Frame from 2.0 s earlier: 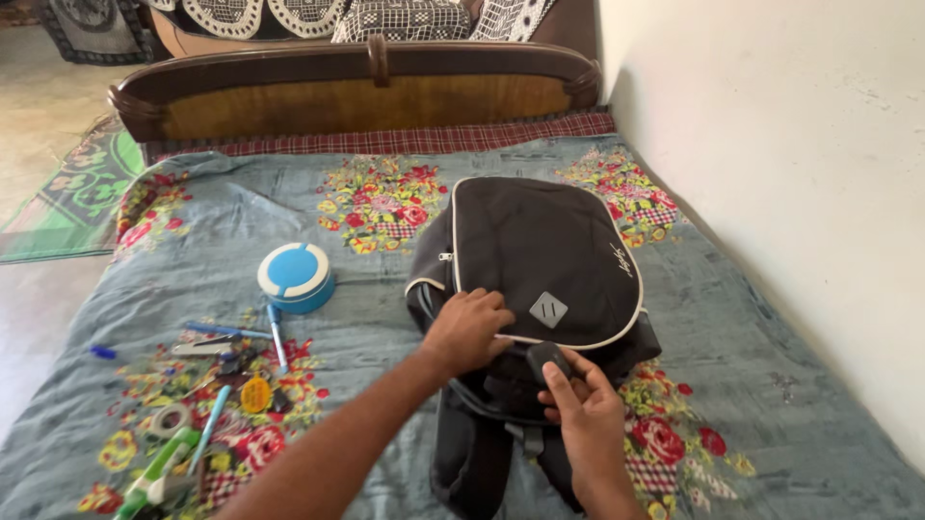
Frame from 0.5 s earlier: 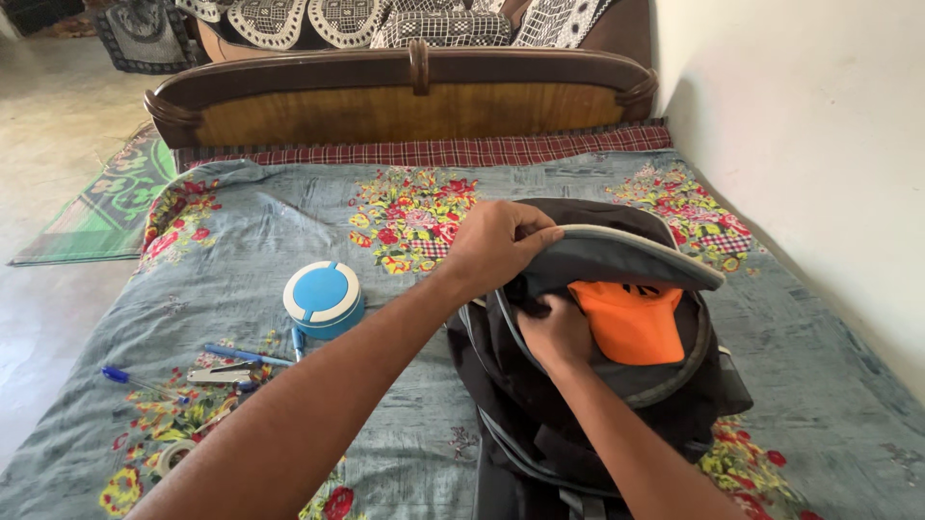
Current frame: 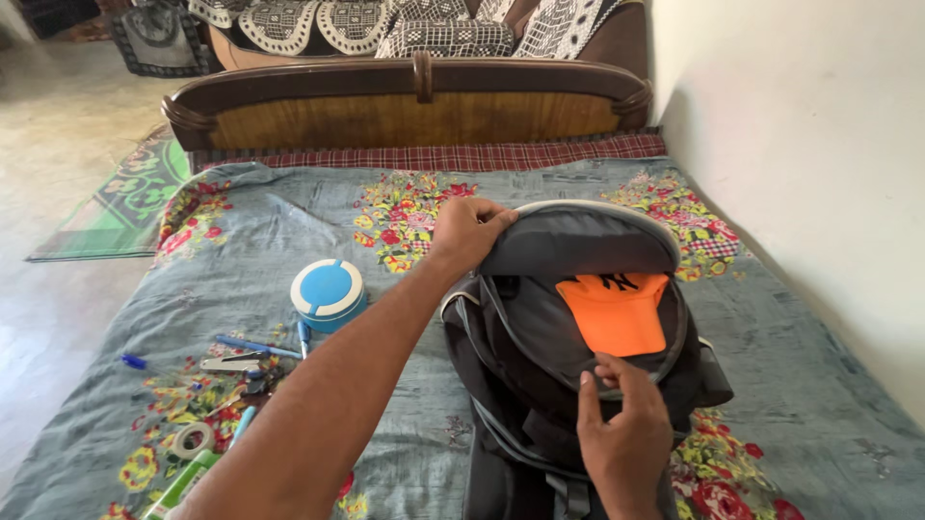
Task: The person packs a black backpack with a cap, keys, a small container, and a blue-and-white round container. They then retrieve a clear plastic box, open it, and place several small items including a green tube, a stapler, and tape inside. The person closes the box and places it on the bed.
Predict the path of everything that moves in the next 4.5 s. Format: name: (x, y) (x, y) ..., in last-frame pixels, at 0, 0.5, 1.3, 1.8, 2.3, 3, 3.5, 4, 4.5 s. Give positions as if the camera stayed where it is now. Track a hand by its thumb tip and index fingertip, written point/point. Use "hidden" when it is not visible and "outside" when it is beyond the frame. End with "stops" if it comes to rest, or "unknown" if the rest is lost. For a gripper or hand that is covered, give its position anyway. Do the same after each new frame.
black backpack with white piping: (581, 347) (578, 348) (588, 332) (578, 336) (596, 322) stops
bunch of keys with yellow tag: (266, 430) (266, 430) (266, 430) (266, 430) (266, 430) (266, 430) (300, 402) (322, 429) (375, 426)
left hand: (514, 215)/(508, 215) (523, 215)/(517, 216) (572, 238)/(565, 235) (546, 382)/(542, 376) (497, 505)/(504, 458) (120, 330)/(153, 326) (66, 339)/(96, 331) (274, 332)/(289, 362) (335, 365)/(375, 392)
right hand: (587, 377)/(602, 360) (600, 379)/(621, 340) (612, 324)/(611, 298) (576, 469)/(575, 447) outside/(507, 471) (240, 455)/(250, 422) (277, 406)/(289, 394) (345, 389)/(342, 386) (416, 398)/(408, 385)

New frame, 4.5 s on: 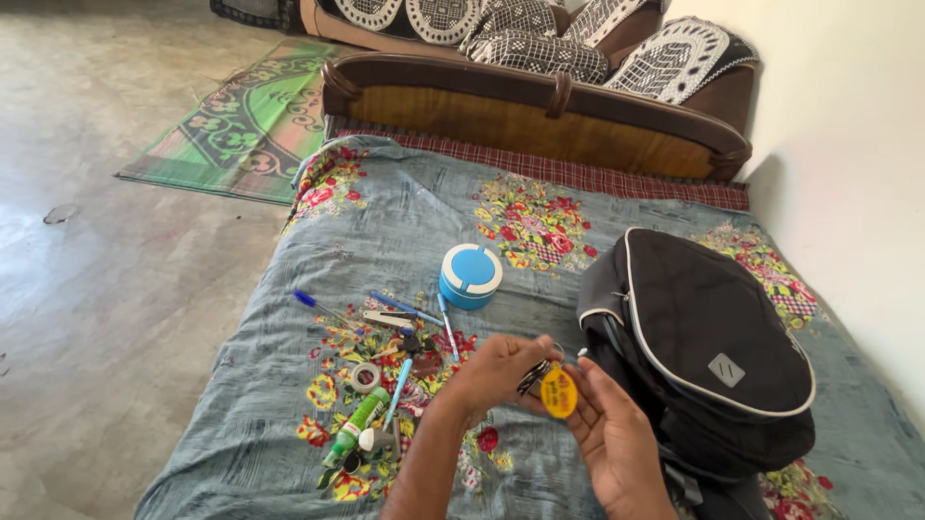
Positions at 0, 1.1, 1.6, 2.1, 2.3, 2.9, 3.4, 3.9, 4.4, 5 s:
black backpack with white piping: (701, 354) (701, 354) (701, 354) (701, 354) (701, 354) (680, 362) (677, 360) (673, 362) (668, 354) (673, 334)
bunch of keys with yellow tag: (554, 389) (560, 367) (601, 399) (678, 438) (719, 430) (712, 392) (655, 331) (653, 342) (653, 342) hidden
left hand: (545, 338)/(559, 364) (503, 305)/(564, 332) (520, 337)/(594, 356) (641, 393)/(657, 406) (671, 394)/(665, 372) (710, 272)/(703, 264) (688, 283)/(679, 276) (674, 297)/(664, 294) (670, 327)/(666, 321) (659, 438)/(669, 399)
right hand: (599, 374)/(580, 363) (572, 374)/(584, 351) (583, 405)/(601, 372) (694, 443)/(684, 418) (734, 440)/(723, 415) (770, 405)/(714, 383) (715, 333)/(655, 330) (680, 344)/(653, 340) (752, 420)/(717, 403) (696, 431)/(687, 398)

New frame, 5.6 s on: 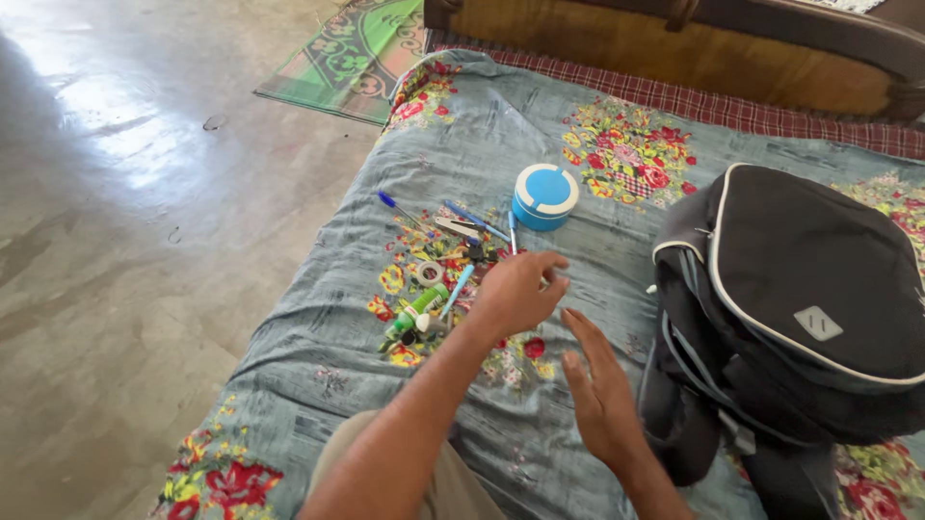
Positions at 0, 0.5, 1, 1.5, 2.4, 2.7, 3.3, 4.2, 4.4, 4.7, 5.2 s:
black-headed key with round keychain: (476, 253) hidden hidden hidden (505, 270) (514, 275) (511, 275) (628, 294) (648, 315) (652, 337) (656, 326)
left hand: (560, 287)/(557, 271) (450, 201)/(459, 197) (415, 189)/(426, 183) (436, 190)/(442, 184) (459, 190)/(465, 185) (460, 189)/(467, 184) (462, 188)/(470, 184) (620, 289)/(633, 291) (644, 311)/(651, 310) (641, 313)/(657, 321) (612, 280)/(660, 315)
right hand: (567, 357)/(566, 317) (511, 241)/(504, 226) (483, 244)/(482, 245) (495, 267)/(496, 257) (510, 277)/(508, 270) (517, 281)/(520, 277) (513, 269)/(521, 269) (657, 282)/(653, 271) (692, 319)/(673, 305) (673, 360)/(663, 345) (685, 348)/(674, 333)

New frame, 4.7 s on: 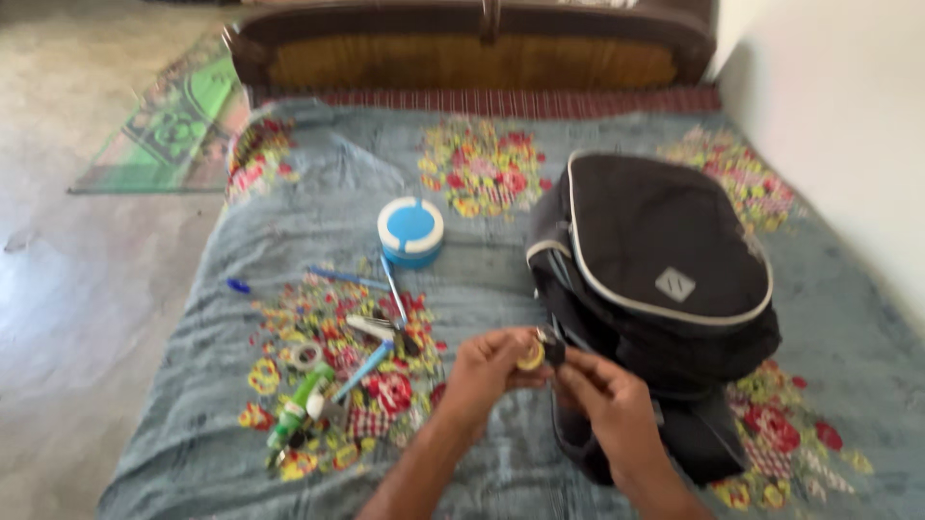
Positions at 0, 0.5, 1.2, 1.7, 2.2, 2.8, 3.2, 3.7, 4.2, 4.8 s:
black backpack with white piping: (658, 277) (658, 277) (658, 277) (658, 277) (658, 277) (658, 277) (658, 277) (646, 294) (657, 285) (653, 287)
black-headed key with round keychain: (542, 351) (548, 335) (535, 349) (539, 347) (533, 346) (581, 328) (721, 320) (714, 324) (667, 277) (667, 277)
left hand: (523, 332)/(542, 332) (485, 308)/(543, 324) (513, 337)/(529, 334) (478, 313)/(533, 330) (520, 343)/(525, 329) (542, 369)/(545, 368) (634, 336)/(638, 311) (660, 181)/(652, 173) (660, 215)/(653, 206) (653, 233)/(646, 227)
right hand: (567, 368)/(556, 352) (576, 349)/(563, 335) (564, 357)/(556, 339) (571, 353)/(566, 335) (559, 358)/(547, 342) (590, 327)/(577, 325) (757, 313)/(715, 302) (760, 325)/(698, 312) (721, 267)/(656, 277) (776, 284)/(738, 275)

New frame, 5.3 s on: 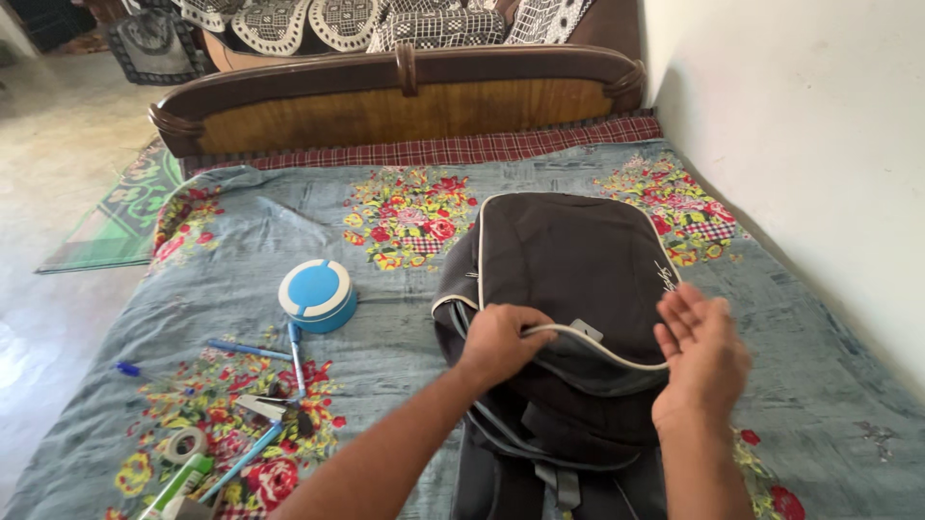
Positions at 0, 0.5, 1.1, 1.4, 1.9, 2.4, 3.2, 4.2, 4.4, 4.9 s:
small brown keychain: (275, 390) hidden hidden hidden hidden (250, 359) (264, 337) (251, 360) (245, 369) (443, 463)
left hand: (554, 331)/(549, 321) (549, 415)/(544, 366) (344, 497)/(347, 463) (227, 342)/(237, 333) (128, 343)/(150, 329) (187, 324)/(206, 317) (241, 324)/(271, 328) (217, 324)/(284, 317) (233, 330)/(301, 325) (362, 428)/(414, 419)
right hand: (720, 303)/(682, 290) (548, 402)/(551, 372) (397, 512)/(395, 462) (272, 476)/(269, 442) (270, 427)/(277, 391) (250, 368)/(253, 344) (305, 342)/(309, 325) (277, 355)/(272, 337) (254, 388)/(255, 363) (431, 463)/(444, 438)

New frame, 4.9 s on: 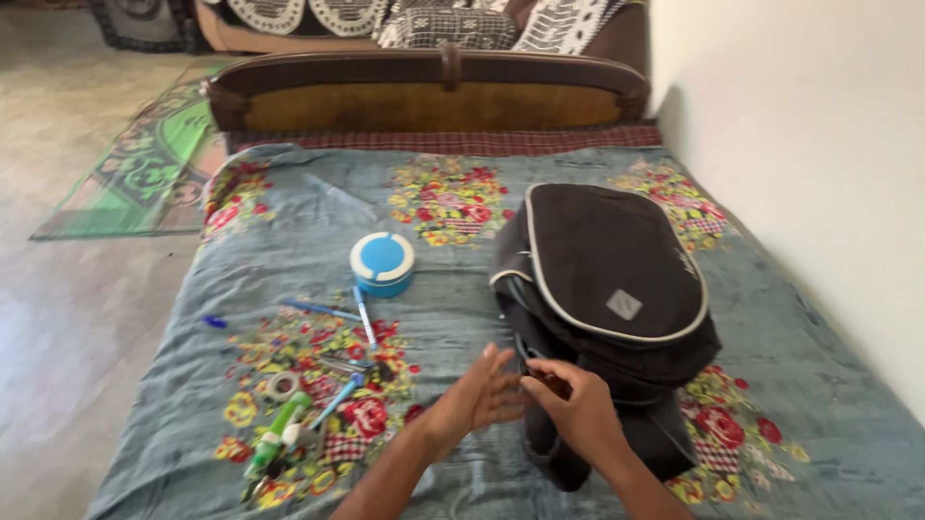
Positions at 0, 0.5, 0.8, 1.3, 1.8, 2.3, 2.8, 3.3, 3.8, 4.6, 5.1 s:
black backpack with white piping: (610, 296) (610, 296) (613, 299) (610, 299) (597, 299) (595, 292) (598, 280) stops
small brown keychain: (546, 380) (669, 352) (677, 346) (635, 309) (597, 276) hidden hidden hidden hidden hidden hidden
small round black and white container: (275, 469) (275, 469) hidden hidden hidden hidden hidden hidden hidden hidden (319, 374)
left hand: (490, 348)/(509, 352) (598, 346)/(605, 318) (621, 250)/(611, 248) (620, 227)/(613, 222) (614, 236)/(607, 233) (600, 312)/(595, 310) (593, 347)/(592, 333) (513, 380)/(512, 354) (271, 293)/(285, 287) (182, 311)/(201, 298) (221, 296)/(239, 286)
right hand: (534, 381)/(535, 366) (702, 362)/(664, 350) (707, 351)/(663, 339) (659, 260)/(603, 262) (709, 311)/(657, 292) (732, 331)/(685, 312) (659, 332)/(630, 324) (570, 351)/(539, 338) (406, 397)/(386, 383) (306, 457)/(309, 446) (337, 353)/(336, 364)

